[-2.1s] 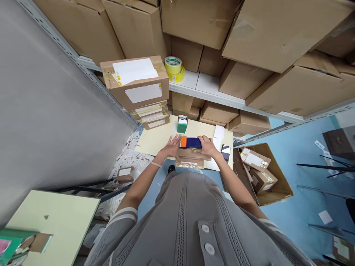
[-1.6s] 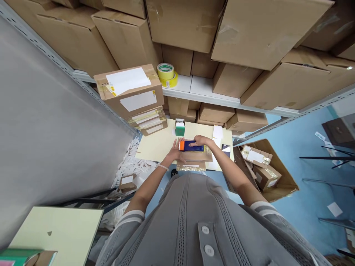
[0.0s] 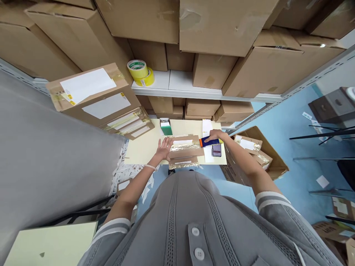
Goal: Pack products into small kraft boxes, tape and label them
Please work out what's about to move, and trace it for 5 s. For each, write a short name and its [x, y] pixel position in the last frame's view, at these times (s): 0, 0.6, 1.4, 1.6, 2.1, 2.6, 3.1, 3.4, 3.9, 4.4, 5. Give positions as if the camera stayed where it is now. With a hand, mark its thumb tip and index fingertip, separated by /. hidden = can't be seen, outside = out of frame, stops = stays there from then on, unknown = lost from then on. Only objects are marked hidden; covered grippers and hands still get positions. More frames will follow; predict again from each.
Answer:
orange and blue tape dispenser: [210, 141] [211, 142] [214, 131] [215, 127] [172, 76] [168, 78] [174, 81] stops
small kraft box: [184, 150] [184, 150] [184, 150] [184, 149] [183, 150] [183, 151] [182, 151] [182, 151] [182, 148] [189, 134] [190, 128]
left hand: [168, 162]/[172, 140] [169, 161]/[172, 139] [170, 161]/[172, 140] [170, 161]/[172, 140] [170, 163]/[171, 140] [171, 163]/[171, 141] [166, 145]/[160, 142] [168, 145]/[168, 147] [163, 148]/[166, 149] [154, 140]/[162, 136] [159, 139]/[165, 136]

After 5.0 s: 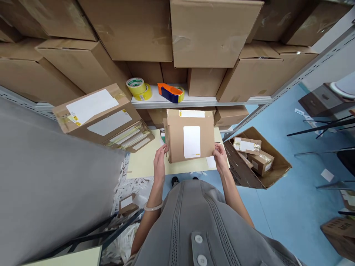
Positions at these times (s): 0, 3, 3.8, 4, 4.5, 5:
small kraft box: [191, 136] outside outside outside outside outside
left hand: [162, 150]/[168, 146] outside unknown
right hand: [214, 153]/[214, 145] outside unknown

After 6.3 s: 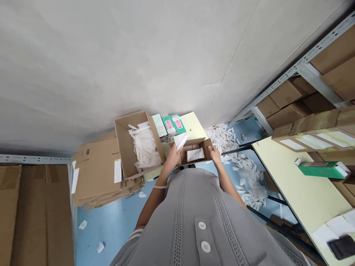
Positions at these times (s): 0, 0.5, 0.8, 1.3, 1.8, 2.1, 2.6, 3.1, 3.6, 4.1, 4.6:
small kraft box: [194, 151] [193, 151] [193, 151] [193, 152] [194, 152] [194, 152] [194, 151] [192, 151] [190, 152] [195, 159] [210, 164]
bunch of white paper scraps: [185, 146] [188, 146] [189, 149] [188, 148] [189, 149] [190, 149] [191, 148] [191, 152] [191, 154] [197, 158] [214, 162]
left hand: [181, 148]/[180, 143] [185, 152]/[184, 145] [184, 157]/[184, 153] [183, 156]/[183, 151] [186, 156]/[184, 151] [187, 157]/[184, 153] [188, 156]/[185, 154] [186, 156]/[185, 152] [180, 158]/[173, 149] [177, 156]/[175, 145] [197, 160]/[192, 147]
right hand: [209, 147]/[206, 147] [209, 147]/[206, 147] [209, 147]/[206, 147] [209, 147]/[206, 148] [209, 147]/[206, 147] [209, 147]/[207, 147] [209, 146]/[207, 148] [209, 146]/[206, 148] [208, 149]/[206, 150] [217, 160]/[215, 160] [236, 171]/[233, 168]

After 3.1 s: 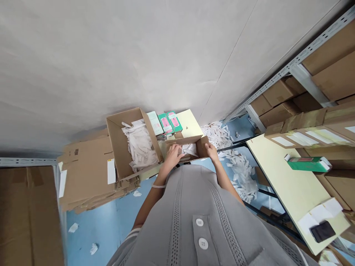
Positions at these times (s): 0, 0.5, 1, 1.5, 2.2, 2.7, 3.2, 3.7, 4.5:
small kraft box: [189, 149] [187, 150] [194, 157] [206, 161] [275, 204] [300, 207] [308, 190] stops
green and pink product box: [308, 164] [308, 164] [308, 164] [308, 164] [308, 164] [308, 164] [308, 164] [308, 164] [316, 166]
bunch of white paper scraps: [188, 150] [187, 152] [194, 156] [211, 160] [283, 208] [303, 210] [309, 193] [306, 193] [306, 193]
left hand: [183, 155]/[182, 151] [177, 157]/[170, 148] [174, 154]/[172, 144] [195, 158]/[189, 145] [272, 188]/[266, 179] [303, 184]/[302, 180] [318, 173]/[309, 168] [332, 170]/[319, 159] [326, 167]/[325, 160]
right hand: [206, 144]/[203, 146] [205, 147]/[203, 148] [214, 158]/[212, 158] [233, 169]/[229, 166] [331, 244]/[314, 235] [348, 248]/[328, 238] [351, 219]/[337, 215] [348, 216]/[336, 212] outside/[353, 228]

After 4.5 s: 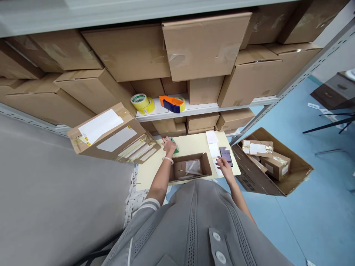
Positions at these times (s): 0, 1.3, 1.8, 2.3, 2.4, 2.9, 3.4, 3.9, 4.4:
green and pink product box: [173, 146] [189, 165] [188, 166] [187, 167] [186, 167] [183, 167] stops
left hand: [174, 143]/[169, 139] [176, 162]/[176, 161] [179, 165]/[173, 161] [179, 165]/[173, 159] [179, 165]/[173, 160] [167, 166]/[163, 159] [179, 180]/[172, 170] [179, 183]/[178, 172] [182, 189]/[185, 178]
right hand: [218, 160]/[217, 157] [201, 160]/[200, 160] [199, 161]/[199, 161] [196, 163]/[196, 160] [196, 162]/[196, 158] [209, 158]/[210, 151] [199, 168]/[201, 156] [196, 171]/[198, 158] [196, 164]/[193, 159]

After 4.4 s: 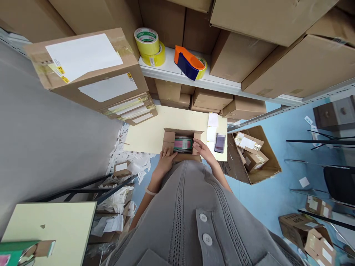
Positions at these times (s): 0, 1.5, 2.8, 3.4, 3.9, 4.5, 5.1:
orange and blue tape dispenser: [190, 64] [190, 64] [190, 64] [190, 64] [190, 64] [185, 60] [200, 117]
small kraft box: [182, 146] [181, 143] [185, 128] stops
left hand: [172, 161]/[177, 153] [171, 150]/[175, 139] [170, 135]/[178, 123] [189, 132]/[191, 120] [187, 133]/[191, 120] stops
right hand: [194, 144]/[192, 138] [177, 153]/[178, 141] [195, 137]/[187, 127] [194, 135]/[191, 124] [193, 108]/[191, 99] [187, 63]/[190, 65] [202, 106]/[206, 115]

